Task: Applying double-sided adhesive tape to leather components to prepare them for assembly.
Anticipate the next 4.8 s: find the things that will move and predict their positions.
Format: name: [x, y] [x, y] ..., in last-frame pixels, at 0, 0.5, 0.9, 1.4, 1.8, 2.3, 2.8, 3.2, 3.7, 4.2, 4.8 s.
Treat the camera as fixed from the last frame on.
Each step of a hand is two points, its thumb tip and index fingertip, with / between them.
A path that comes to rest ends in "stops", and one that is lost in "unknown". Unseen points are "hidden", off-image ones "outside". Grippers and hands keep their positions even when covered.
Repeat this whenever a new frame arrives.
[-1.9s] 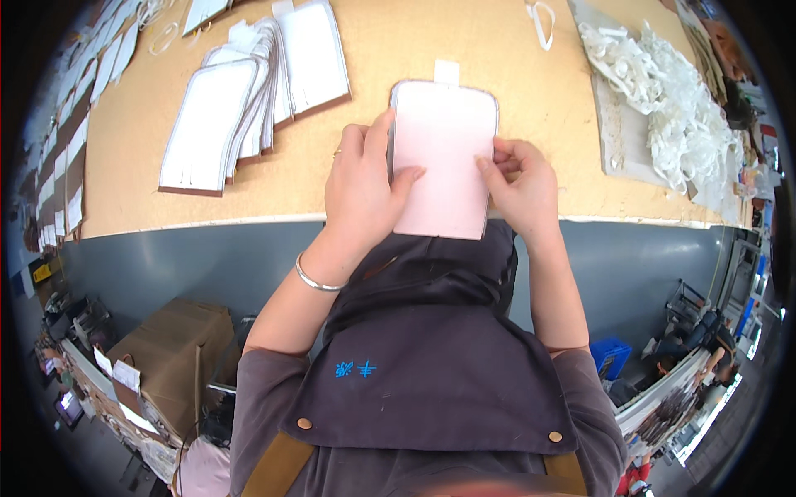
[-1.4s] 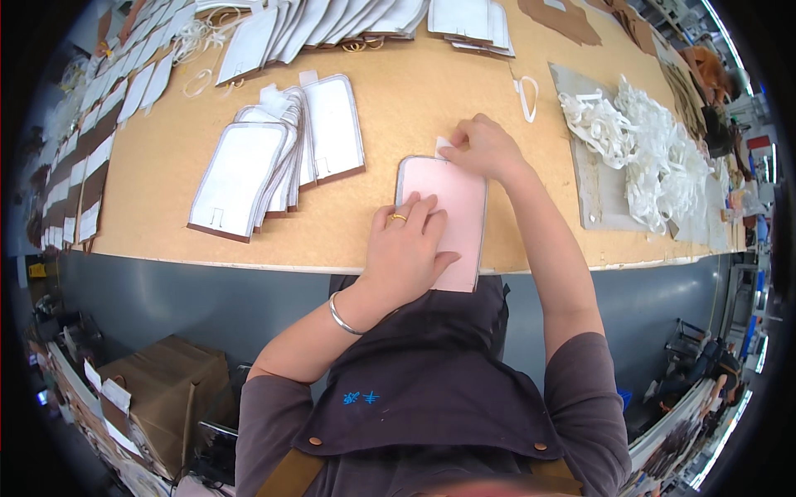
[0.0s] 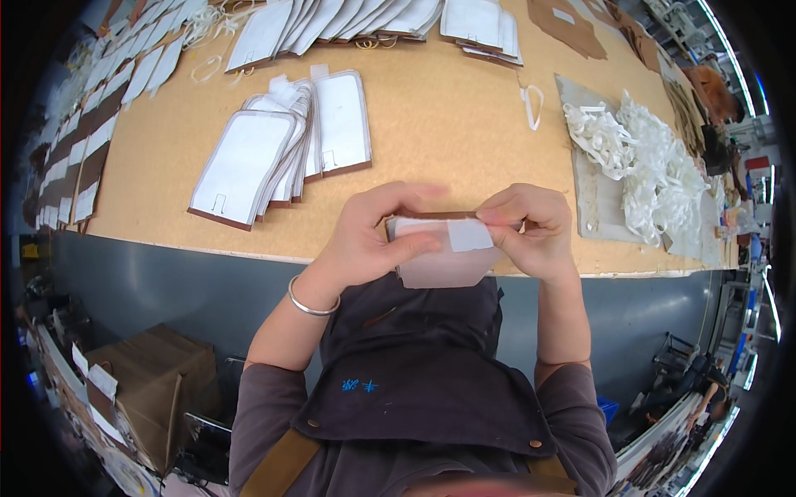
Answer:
pink rounded padding panel: [445, 258] [475, 180] [469, 157] [430, 143] [469, 148] [491, 146] [492, 147] [491, 145] [449, 191] [457, 225] [467, 229]
brown leather panel with white backing and tab: [445, 236] [470, 176] [465, 153] [429, 139] [469, 143] [487, 143] [489, 143] [488, 141] [450, 186] [458, 218] [467, 222]
left hand: [432, 240]/[441, 206] [437, 231]/[438, 207] [434, 225]/[437, 198] [418, 207]/[413, 187] [440, 217]/[439, 191] [440, 208]/[433, 187] [428, 198]/[423, 179] [435, 196]/[418, 156] [438, 187]/[436, 158] [456, 203]/[456, 160] [445, 200]/[436, 169]
right hand: [478, 229]/[484, 221] [483, 226]/[486, 189] [473, 221]/[477, 191] [455, 200]/[479, 172] [488, 211]/[505, 164] [485, 194]/[493, 166] [480, 191]/[494, 167] [480, 191]/[488, 165] [465, 208]/[471, 174] [475, 208]/[483, 176] [485, 220]/[498, 196]

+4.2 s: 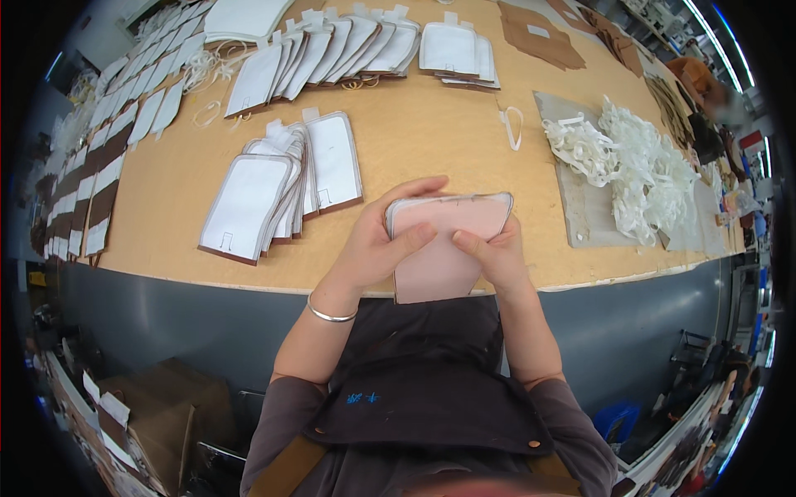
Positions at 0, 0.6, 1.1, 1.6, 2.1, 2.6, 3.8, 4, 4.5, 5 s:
pink rounded padding panel: [442, 248] [451, 252] [452, 255] [445, 275] [442, 282] [454, 263] [484, 272] [489, 256] [487, 237] hidden
brown leather panel with white backing and tab: [442, 242] [450, 246] [451, 249] [446, 263] [438, 265] [453, 255] [485, 277] [490, 264] [479, 256] [478, 251]
left hand: [436, 229]/[435, 189] [426, 227]/[416, 199] [419, 233]/[413, 213] [417, 262]/[414, 248] [415, 274]/[431, 249] [433, 254]/[422, 225] [465, 279]/[470, 263] [470, 273]/[476, 258] [466, 247]/[475, 231] [461, 232]/[467, 225]
right hand: [457, 231]/[464, 201] [469, 241]/[480, 218] [474, 244]/[484, 223] [472, 261]/[477, 231] [471, 269]/[475, 241] [475, 252]/[485, 228] [506, 270]/[507, 262] [510, 260]/[513, 255] [505, 238]/[506, 240] [498, 229]/[500, 231]

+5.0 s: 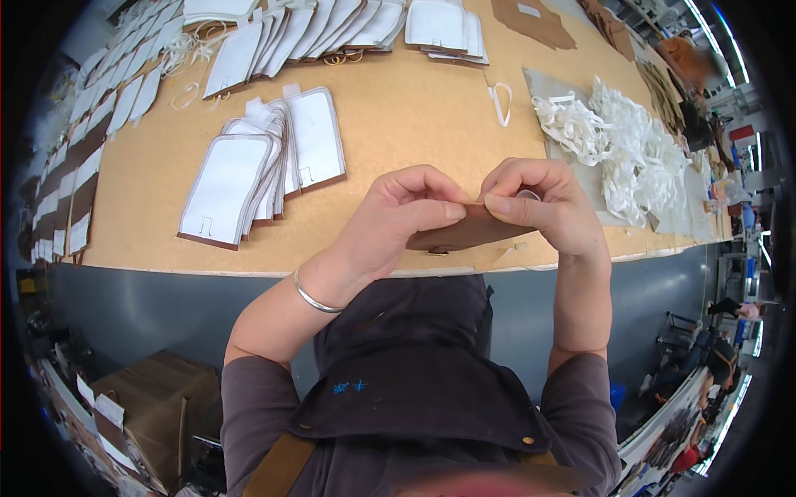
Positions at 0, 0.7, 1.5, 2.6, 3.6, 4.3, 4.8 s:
pink rounded padding panel: hidden hidden [420, 209] [446, 237] [544, 228] [535, 213] [537, 207]
brown leather panel with white backing and tab: [470, 229] [466, 229] [421, 209] [433, 235] [426, 242] [428, 237] [432, 174]
left hand: [452, 209]/[459, 202] [447, 200]/[448, 203] [390, 191]/[403, 173] [411, 225]/[397, 178] [380, 209]/[380, 187] [409, 196]/[409, 180] [386, 214]/[400, 209]
right hand: [490, 206]/[493, 208] [469, 198]/[474, 205] [436, 284]/[432, 265] [466, 194]/[455, 198] [620, 207]/[623, 196] [551, 193]/[561, 184] [554, 191]/[562, 184]

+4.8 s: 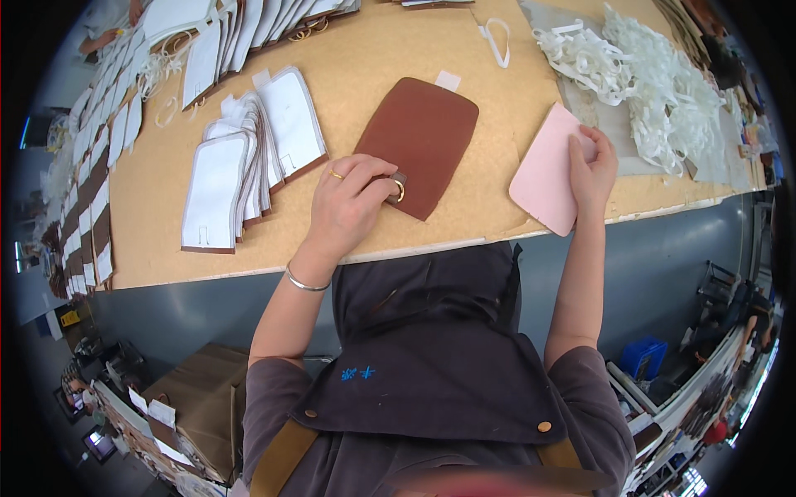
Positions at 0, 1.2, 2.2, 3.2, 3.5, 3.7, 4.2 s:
pink rounded padding panel: [549, 169] [569, 169] [580, 174] stops
brown leather panel with white backing and tab: [417, 144] outside stops
tangled pile of white tape strips: [644, 87] [687, 97] [712, 114] [678, 106] [716, 141] [667, 120] [655, 105]
left hand: [381, 192]/[393, 186] [554, 89]/[558, 66] [616, 210]/[609, 219] [622, 139]/[617, 130] [550, 38]/[545, 35] [168, 100]/outside [603, 109]/[607, 69]
right hand: [576, 142]/[585, 133] [565, 149]/[577, 141] [646, 135]/[681, 118] [631, 162]/[670, 140] [649, 181]/[675, 163] [669, 166]/[689, 159] [651, 167]/[665, 165]

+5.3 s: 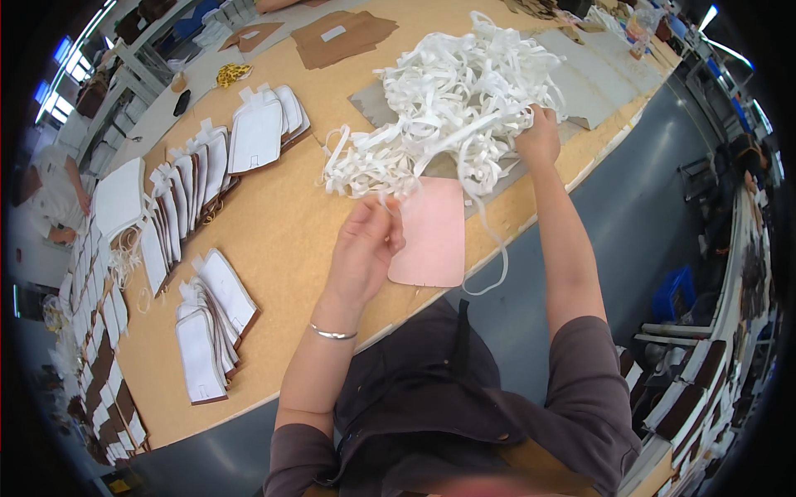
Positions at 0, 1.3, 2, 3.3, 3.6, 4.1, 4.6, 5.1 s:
pink rounded padding panel: [430, 232] [430, 232] [430, 232] [342, 286] [317, 319] [327, 321] [325, 322] [343, 306]
white tape strip: [495, 242] [426, 277] [529, 291] [370, 360] [345, 374] [346, 367] [346, 365] [361, 338]
tangled pile of white tape strips: [460, 106] [474, 89] stops
left hand: [395, 224]/[406, 210] [410, 296]/[409, 297] [438, 363]/[442, 353] [324, 311]/[310, 295] [327, 320]/[315, 310] [329, 322]/[308, 313] [328, 320]/[306, 317] [328, 320]/[311, 322]
right hand: [522, 127]/[529, 111] [437, 237]/[423, 243] [608, 191]/[592, 176] [368, 298]/[355, 294] [310, 326]/[313, 322] [313, 318]/[324, 315] [313, 323]/[323, 313] [329, 299]/[347, 295]

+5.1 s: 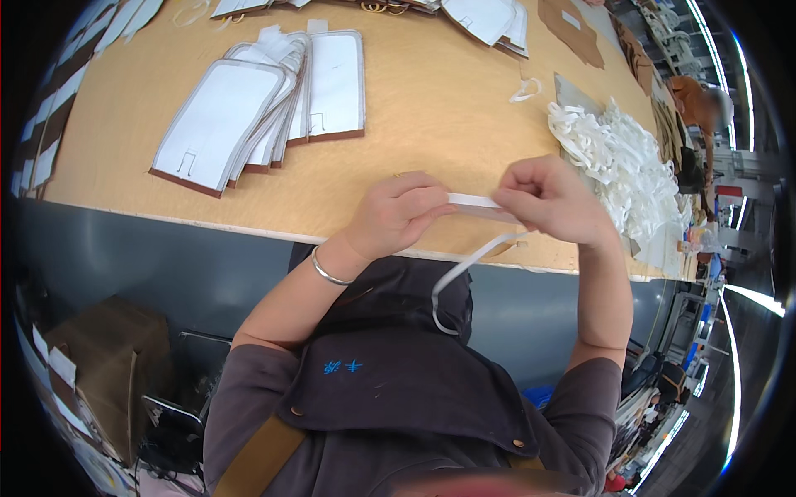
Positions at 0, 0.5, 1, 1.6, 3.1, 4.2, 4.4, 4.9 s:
pink rounded padding panel: [483, 212] [509, 215] [509, 215] [513, 216] [530, 216] [509, 205] [461, 181] [430, 177]
white tape strip: [479, 253] [529, 213] [523, 215] [519, 215] [509, 191] [473, 180] [396, 160] [368, 167]
left hand: [446, 209]/[446, 199] [430, 198]/[434, 197] [424, 196]/[420, 195] [424, 189]/[414, 194] [440, 176]/[433, 147] [446, 176]/[460, 161] [348, 142]/[341, 120] [309, 150]/[291, 128]
right hand: [502, 202]/[510, 212] [570, 222]/[576, 231] [562, 224]/[566, 233] [561, 222]/[568, 232] [555, 225]/[552, 238] [491, 205]/[483, 219] [456, 195]/[453, 208] [432, 195]/[440, 210]

